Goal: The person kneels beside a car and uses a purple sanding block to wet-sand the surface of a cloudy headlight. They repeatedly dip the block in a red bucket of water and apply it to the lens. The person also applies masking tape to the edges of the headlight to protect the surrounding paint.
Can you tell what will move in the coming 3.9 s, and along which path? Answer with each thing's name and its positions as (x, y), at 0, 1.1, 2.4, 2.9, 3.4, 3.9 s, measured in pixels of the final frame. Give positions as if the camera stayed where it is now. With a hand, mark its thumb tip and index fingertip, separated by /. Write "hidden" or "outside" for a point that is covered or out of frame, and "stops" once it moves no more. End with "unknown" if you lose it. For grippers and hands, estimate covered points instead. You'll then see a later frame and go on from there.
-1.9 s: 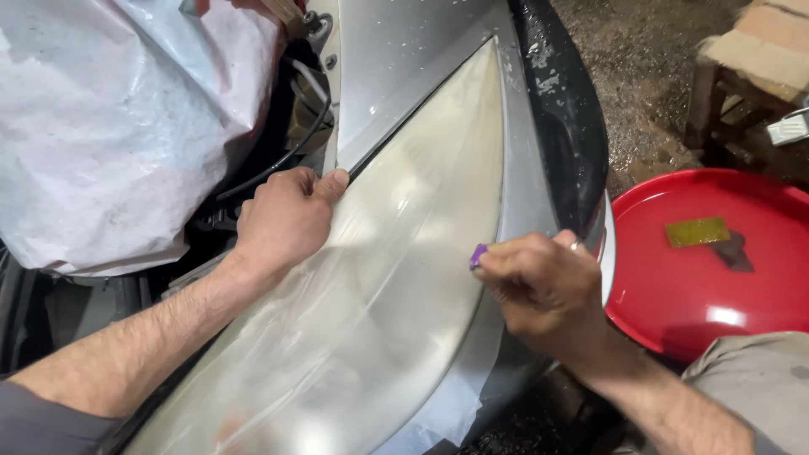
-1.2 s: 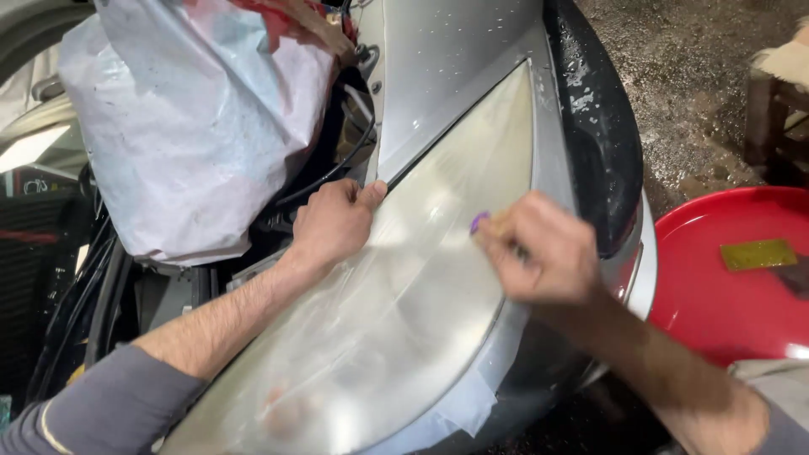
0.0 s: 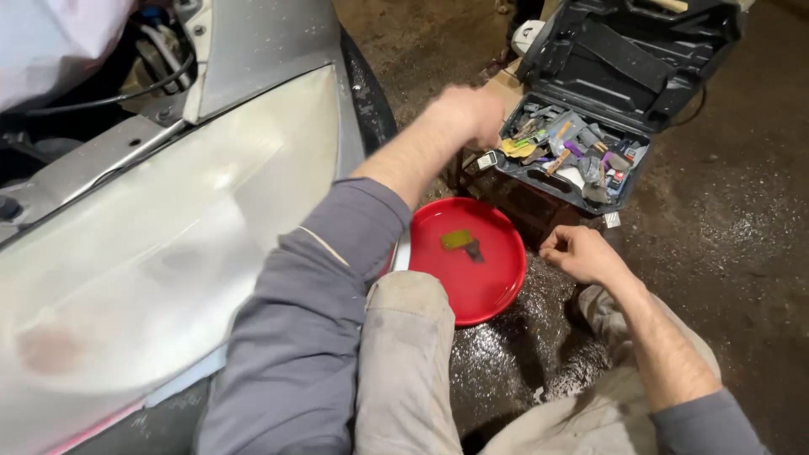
flat orange wooden stick: (562, 130) (562, 130) (567, 123) (582, 140) (571, 140) hidden
left hand: (496, 150)/(483, 137) (522, 57)/(527, 61) (570, 135)/(574, 112) (594, 117)/(595, 119) (549, 125)/(553, 112) (626, 174)/(636, 156)
right hand: (546, 254)/(545, 257) (514, 274)/(516, 270) (519, 279)/(523, 273) (517, 281)/(520, 275) stops

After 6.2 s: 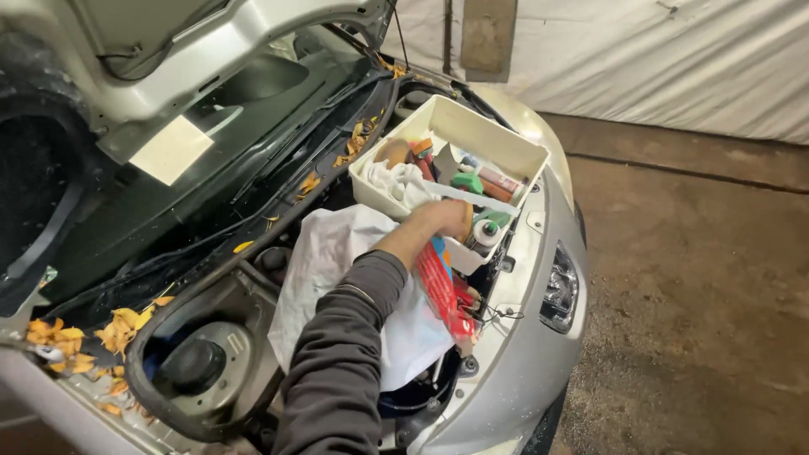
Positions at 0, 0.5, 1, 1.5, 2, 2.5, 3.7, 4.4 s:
pale blue masking tape strip: (470, 198) (507, 104) outside outside outside outside outside outside
left hand: (461, 223)/(456, 219) (470, 129)/(470, 133) outside outside outside outside outside outside

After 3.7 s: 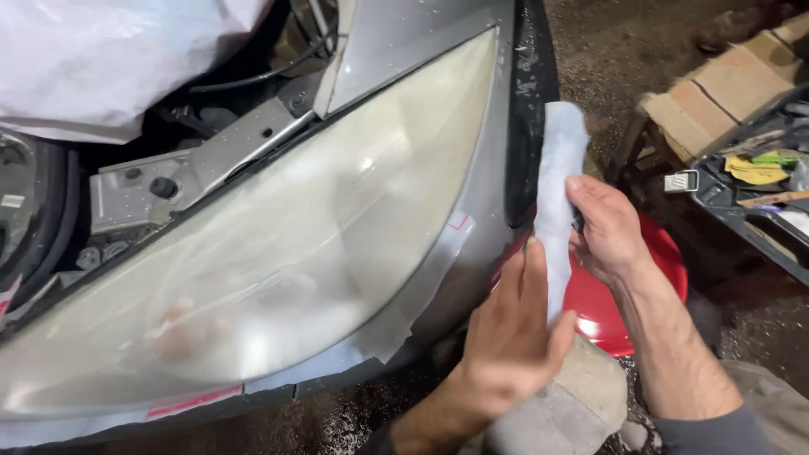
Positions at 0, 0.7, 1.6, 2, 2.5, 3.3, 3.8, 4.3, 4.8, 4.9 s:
pale blue masking tape strip: (557, 202) (507, 212) (501, 204) (485, 206) (480, 195) (475, 192) stops
left hand: (573, 319)/(535, 246) (511, 315)/(524, 291) (499, 298)/(515, 282) (469, 298)/(481, 286) (442, 281)/(453, 291) (455, 282)/(459, 251) (456, 272)/(460, 251) (439, 265)/(442, 249) (427, 275)/(438, 261) (427, 271)/(444, 249)
right hand: (569, 183)/(563, 205) (494, 158)/(503, 190) (492, 128)/(504, 163) (501, 133)/(513, 164) (503, 123)/(515, 160) (496, 123)/(506, 134) (489, 122)/(511, 128) (496, 125)/(514, 120) (490, 129)/(509, 106) (492, 131)/(507, 109)

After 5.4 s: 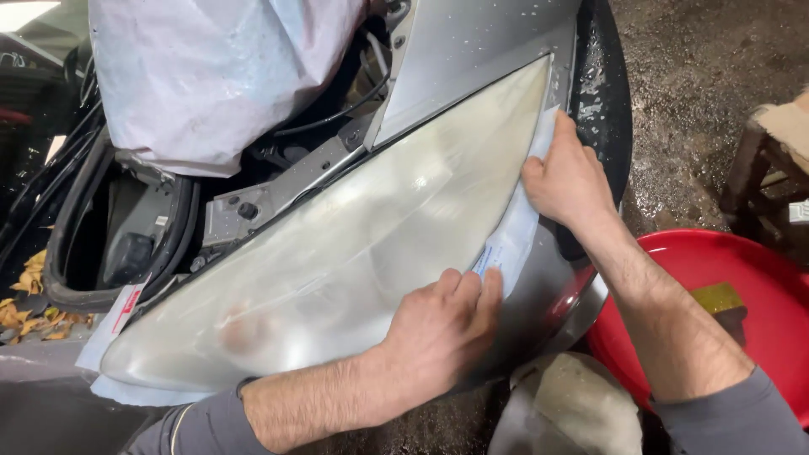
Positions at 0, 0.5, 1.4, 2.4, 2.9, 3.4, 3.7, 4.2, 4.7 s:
pale blue masking tape strip: (521, 210) (514, 196) (534, 191) (531, 187) (528, 184) (534, 178) (537, 165) stops
left hand: (472, 313)/(493, 270) (469, 313)/(472, 320) (513, 298)/(512, 232) (498, 275)/(514, 241) (494, 290)/(494, 286) (453, 299)/(444, 330) (453, 305)/(448, 320) (450, 313)/(456, 302) (451, 314)/(455, 300)
right hand: (541, 159)/(554, 126) (546, 156)/(562, 120) (550, 142)/(585, 95) (550, 115)/(564, 110) (552, 124)/(565, 133) (562, 97)/(562, 116) (564, 83)/(567, 103) (560, 87)/(568, 114) (561, 88)/(566, 112)

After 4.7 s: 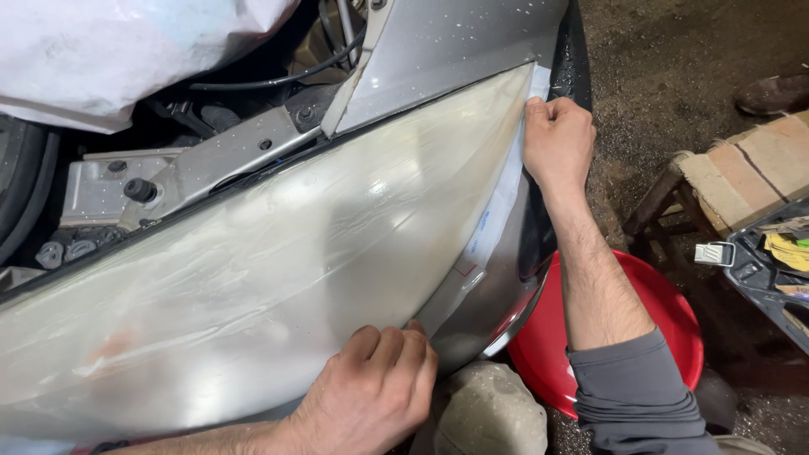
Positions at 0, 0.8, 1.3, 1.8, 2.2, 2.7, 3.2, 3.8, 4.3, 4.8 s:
purple sanding block with dark sandpaper: hidden hidden hidden hidden hidden (631, 293) (606, 306) (587, 317) (596, 298) (604, 296)
left hand: (409, 350)/(414, 331) (447, 392)/(423, 347) unknown
right hand: (536, 99)/(536, 126) (535, 103)/(536, 135) (528, 111)/(526, 140) (535, 101)/(540, 128) (540, 90)/(543, 109) (647, 251)/(611, 262) (588, 368)/(595, 352) (580, 334)/(584, 320) (589, 306)/(597, 289) (600, 300)/(612, 289)

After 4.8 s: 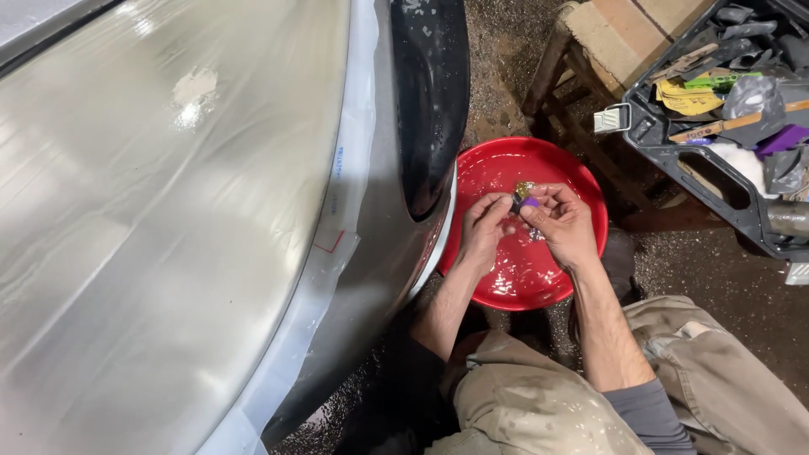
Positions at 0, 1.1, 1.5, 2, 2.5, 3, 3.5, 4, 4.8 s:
purple sanding block with dark sandpaper: (526, 202) (517, 211) (522, 208) (534, 208) (540, 215) (535, 220) (549, 227) (550, 235) (531, 223)
left hand: (508, 197)/(514, 194) (506, 202)/(511, 202) (512, 196)/(519, 202) (528, 201)/(529, 196) (528, 210)/(528, 201) (527, 217)/(529, 202) (546, 238)/(541, 212) (545, 252)/(544, 219) (530, 235)/(530, 206)
right hand: (522, 209)/(532, 192) (513, 220)/(523, 201) (519, 217)/(532, 196) (538, 215)/(541, 202) (546, 219)/(548, 198) (544, 225)/(541, 201) (550, 235)/(545, 208) (559, 241)/(552, 213) (547, 234)/(547, 212)

